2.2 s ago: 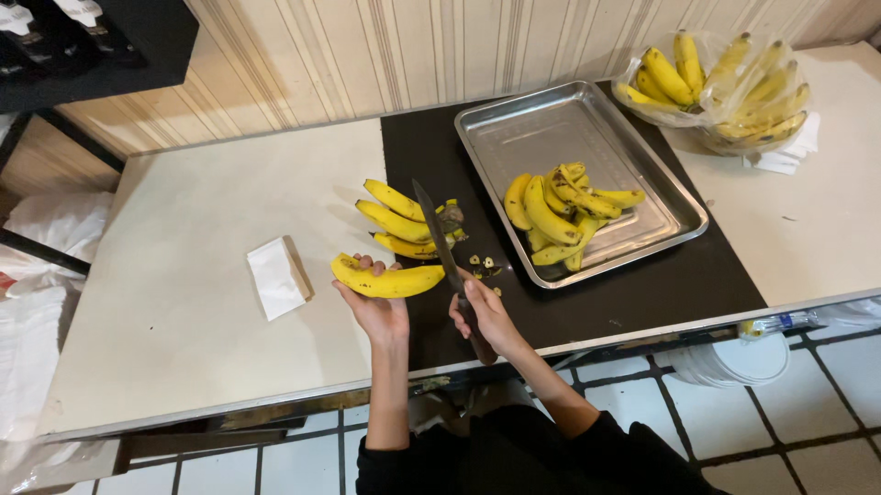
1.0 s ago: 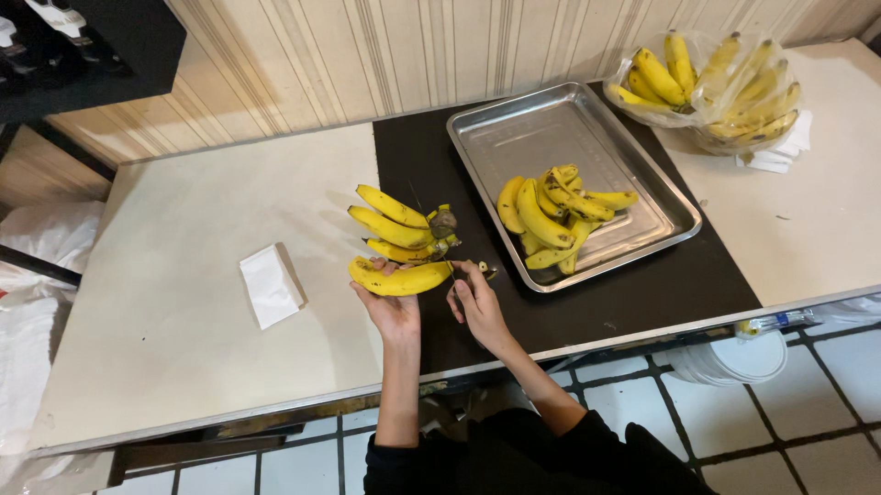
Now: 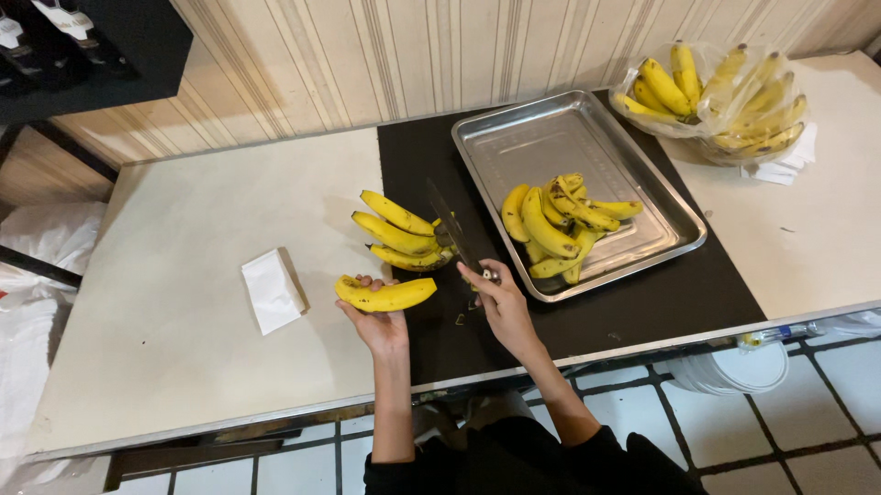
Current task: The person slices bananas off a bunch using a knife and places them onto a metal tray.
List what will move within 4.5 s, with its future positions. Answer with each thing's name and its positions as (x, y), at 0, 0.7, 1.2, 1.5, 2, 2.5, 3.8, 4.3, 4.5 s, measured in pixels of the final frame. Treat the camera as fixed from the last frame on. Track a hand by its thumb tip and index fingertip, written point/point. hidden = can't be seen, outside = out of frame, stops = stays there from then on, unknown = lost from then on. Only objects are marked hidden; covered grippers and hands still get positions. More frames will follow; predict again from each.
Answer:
long knife with wooden handle: (469, 261) (631, 239) (555, 252) (474, 286) (464, 262) (467, 258) (456, 249) (463, 232) (475, 241)
single yellow banana: (387, 297) (571, 186) (568, 210) stops
bunch of spotted bananas: (401, 235) (401, 235) (400, 230) (401, 234) (395, 254) (396, 251) (398, 249) (389, 264) (390, 266)
banana crown stem: (446, 231) (446, 231) (446, 228) (446, 230) (442, 215) (446, 215) (446, 209) (432, 214) (434, 215)
left hand: (336, 301)/(356, 280) (590, 198)/(550, 158) (437, 245)/(435, 216) (423, 270)/(423, 217) (441, 262)/(408, 231) (440, 258)/(409, 223) (440, 250)/(411, 223) (435, 257)/(403, 230) (434, 258)/(406, 235)
right hand: (482, 286)/(463, 265) (620, 272)/(651, 247) (550, 276)/(557, 256) (466, 316)/(473, 296) (465, 285)/(467, 273) (465, 272)/(480, 273) (450, 251)/(463, 252) (463, 248)/(470, 244) (470, 258)/(470, 271)

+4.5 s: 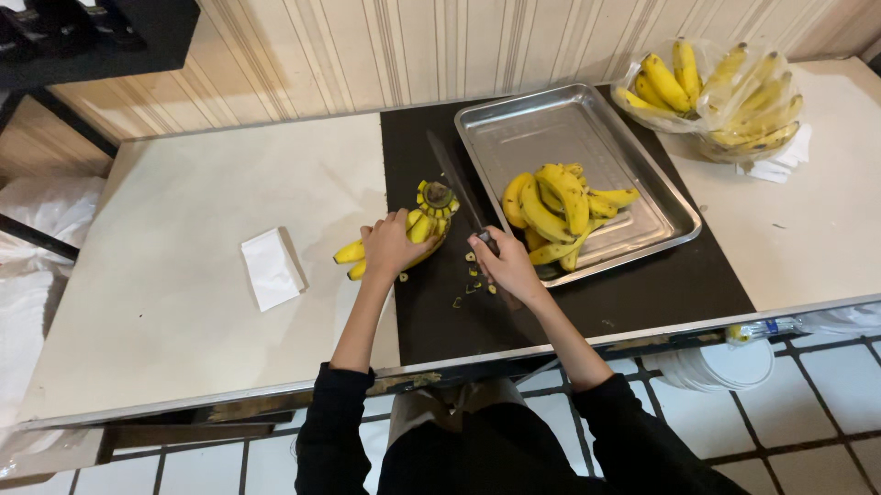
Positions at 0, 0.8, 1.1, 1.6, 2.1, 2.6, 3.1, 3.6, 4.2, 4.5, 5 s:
long knife with wooden handle: (478, 223) (460, 221) (467, 228) (495, 228) (458, 269) (456, 269) (455, 264) (455, 265) (467, 278) (448, 278) (450, 270)
bunch of spotted bananas: (394, 243) (405, 230) (404, 231) (418, 225) stops
pair of yellow bananas: hidden hidden hidden (383, 237) (397, 265) (415, 280) (418, 283) (419, 284) (396, 271) stops
banana crown stem: (438, 197) (456, 197) stops
left hand: (436, 240)/(408, 216) (437, 237)/(421, 212) (442, 237)/(421, 212) (375, 191)/(396, 197) (343, 255)/(363, 239) (361, 275)/(374, 264) (363, 278)/(380, 264) (368, 276)/(386, 261) (341, 275)/(357, 262) stops
right hand: (472, 238)/(472, 252) (455, 225)/(466, 237) (465, 231)/(473, 239) (498, 236)/(480, 242) (470, 283)/(455, 263) (462, 279)/(462, 246) (460, 278)/(463, 256) (459, 278)/(464, 272) (481, 292)/(459, 280) (462, 299)/(456, 271) (461, 290)/(452, 264)

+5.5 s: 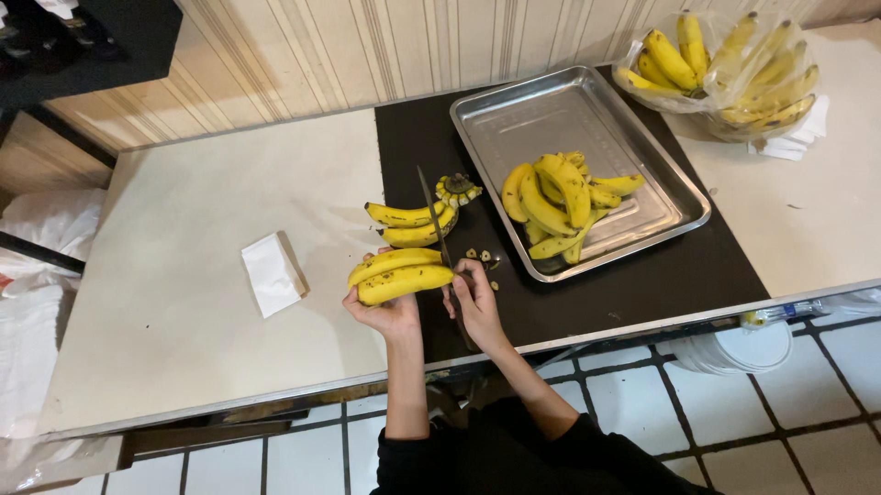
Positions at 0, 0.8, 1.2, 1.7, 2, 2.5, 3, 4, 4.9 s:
long knife with wooden handle: (446, 261) (475, 272) (483, 282) (488, 276) (495, 271) (476, 256) (475, 251) (477, 236) (460, 218)
bunch of spotted bananas: (412, 224) (412, 224) (412, 224) (412, 224) (410, 221) (412, 244) stops
pair of yellow bananas: (401, 275) (440, 161) (496, 143) (521, 139) stops
banana crown stem: (457, 188) (457, 188) (457, 188) (457, 188) (454, 187) (464, 224) (469, 222) (463, 214) (461, 199)
left hand: (352, 280)/(358, 264) (403, 136)/(401, 131) (489, 104)/(457, 129) (445, 156)/(424, 153) (448, 240)/(425, 210) (439, 271)/(429, 240) (436, 264)/(435, 238) (438, 255)/(425, 230) (442, 257)/(431, 230)
right hand: (459, 278)/(453, 271) (480, 279)/(478, 273) (479, 285)/(479, 278) (492, 288)/(492, 273) (484, 279)/(481, 270) (474, 268)/(491, 270) (474, 262)/(490, 262) (476, 241)/(489, 240) (461, 229)/(474, 231)

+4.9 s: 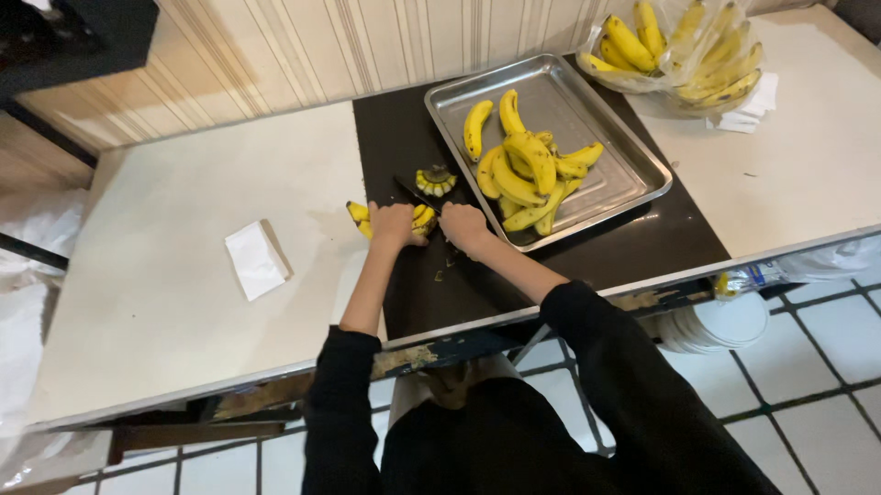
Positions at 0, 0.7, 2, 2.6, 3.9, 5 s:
long knife with wooden handle: (438, 206) (469, 203) (440, 231) (447, 235) (426, 251) (426, 250)
bunch of spotted bananas: (391, 220) (372, 204) (393, 248) (399, 248) (369, 253) (376, 253)
left hand: (422, 244)/(410, 219) (326, 195)/(351, 180) (355, 254)/(364, 249) (360, 254)/(370, 247) (345, 270)/(350, 230) (356, 277)/(360, 232)
right hand: (439, 217)/(452, 219) (462, 223)/(452, 224) (442, 252)/(437, 230) (450, 250)/(449, 235) (439, 256)/(417, 245) (437, 263)/(428, 255)

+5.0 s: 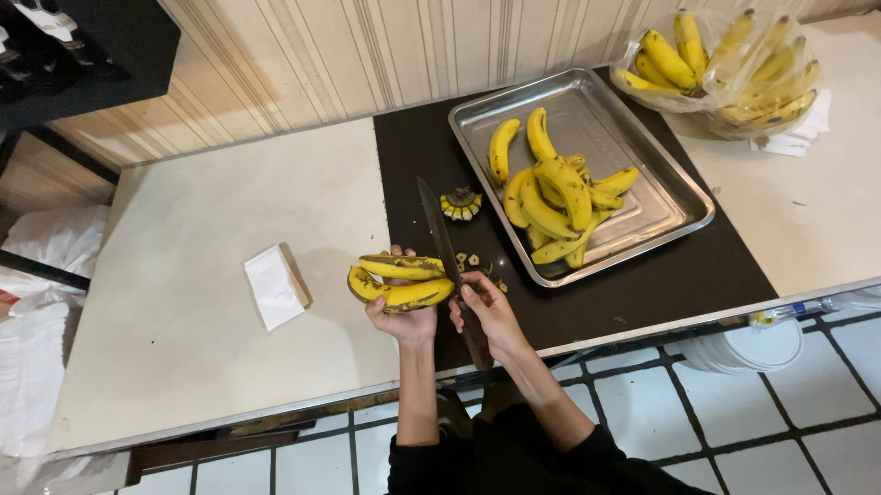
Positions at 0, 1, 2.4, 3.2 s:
long knife with wooden handle: (453, 275) (488, 274) (546, 223) (362, 281)
bunch of spotted bananas: (402, 283) (385, 247) (505, 155) (505, 155)
left hand: (381, 305)/(384, 256) (349, 243)/(360, 223) (531, 284)/(528, 260) (383, 308)/(403, 306)
right hand: (464, 289)/(454, 280) (484, 279)/(472, 286) (525, 259)/(566, 219) (724, 114)/(746, 81)

